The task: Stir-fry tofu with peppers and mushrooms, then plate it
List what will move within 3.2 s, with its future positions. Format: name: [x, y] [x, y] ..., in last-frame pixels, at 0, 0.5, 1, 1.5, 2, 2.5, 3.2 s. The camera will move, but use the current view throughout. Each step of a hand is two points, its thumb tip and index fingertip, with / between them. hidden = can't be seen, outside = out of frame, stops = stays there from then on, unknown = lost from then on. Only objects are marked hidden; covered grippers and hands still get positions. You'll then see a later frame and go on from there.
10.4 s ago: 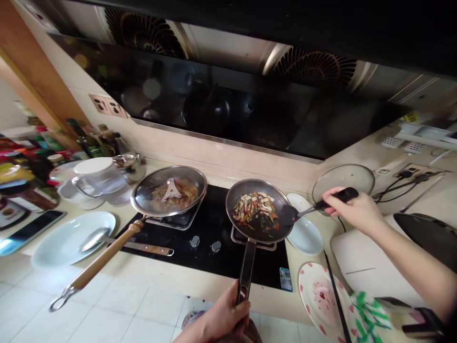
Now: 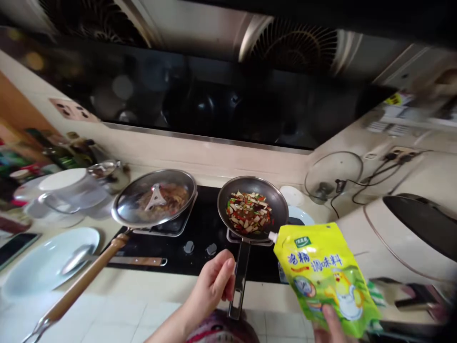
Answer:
yellow seasoning pouch: hidden [303, 219] [300, 217] [294, 218] [294, 216] [295, 218] [297, 223]
left hand: [231, 258]/[228, 276] [210, 268]/[213, 287] [204, 273]/[209, 290] [197, 279]/[198, 298] [195, 278]/[197, 298] [197, 276]/[199, 295] [197, 281]/[198, 302]

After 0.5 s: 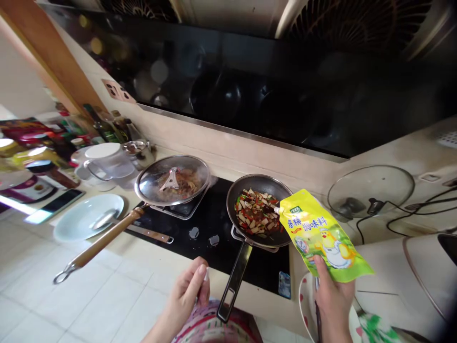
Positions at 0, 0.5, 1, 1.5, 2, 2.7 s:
yellow seasoning pouch: [320, 236] [316, 234] [308, 232] [309, 231] [309, 233] [310, 239]
left hand: [207, 264]/[207, 283] [200, 268]/[202, 285] [192, 271]/[191, 290] [191, 269]/[190, 288] [193, 268]/[192, 287] [192, 273]/[190, 293]
right hand: [316, 255]/[335, 245] [309, 249]/[327, 241] [303, 249]/[322, 240] [303, 247]/[326, 239] [305, 251]/[325, 242] [306, 254]/[325, 247]

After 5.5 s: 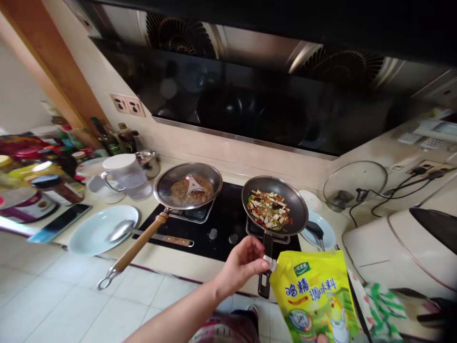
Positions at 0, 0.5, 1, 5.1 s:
black-handled spatula: [321, 243] [321, 243] [321, 243] outside
yellow seasoning pouch: hidden hidden [306, 276] [337, 204]
small white pouch cap: [268, 260] [305, 250] hidden hidden
left hand: [268, 265]/[263, 255] [316, 252]/[307, 253] [328, 263]/[337, 260] [271, 283]/[258, 276]

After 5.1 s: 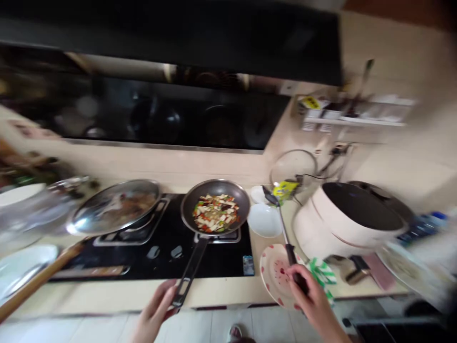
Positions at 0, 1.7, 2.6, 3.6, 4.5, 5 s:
small dark frying pan: [214, 211] [204, 210] stops
black-handled spatula: [287, 241] hidden [234, 189] [187, 218] [235, 190] [206, 209]
left hand: [170, 290]/[173, 287] [187, 278]/[192, 272] [177, 280]/[190, 281] [185, 279]/[192, 282] [178, 254]/[175, 253] [181, 257]/[187, 271]

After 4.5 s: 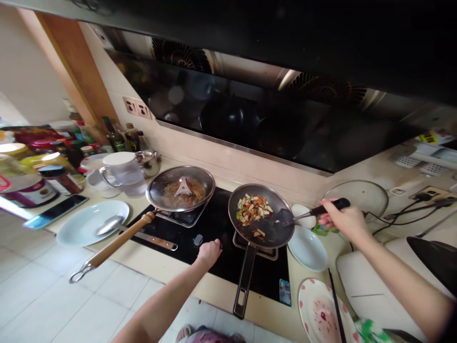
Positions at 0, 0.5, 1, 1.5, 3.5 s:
small dark frying pan: [260, 219] [260, 219] [262, 220] [260, 223] [280, 223]
black-handled spatula: [308, 213] [272, 223] [287, 254] [297, 217] [281, 260]
pale blue shallow bowl: [308, 249] [308, 249] [308, 249] [308, 249] [350, 252]
left hand: [222, 250]/[218, 246] [232, 257]/[232, 273] [259, 301]/[258, 305] [257, 306]/[253, 317] [257, 281]/[249, 280]
right hand: [319, 201]/[318, 204] [283, 241]/[273, 239] [309, 285]/[298, 288] [320, 206]/[314, 210] [330, 271]/[327, 272]

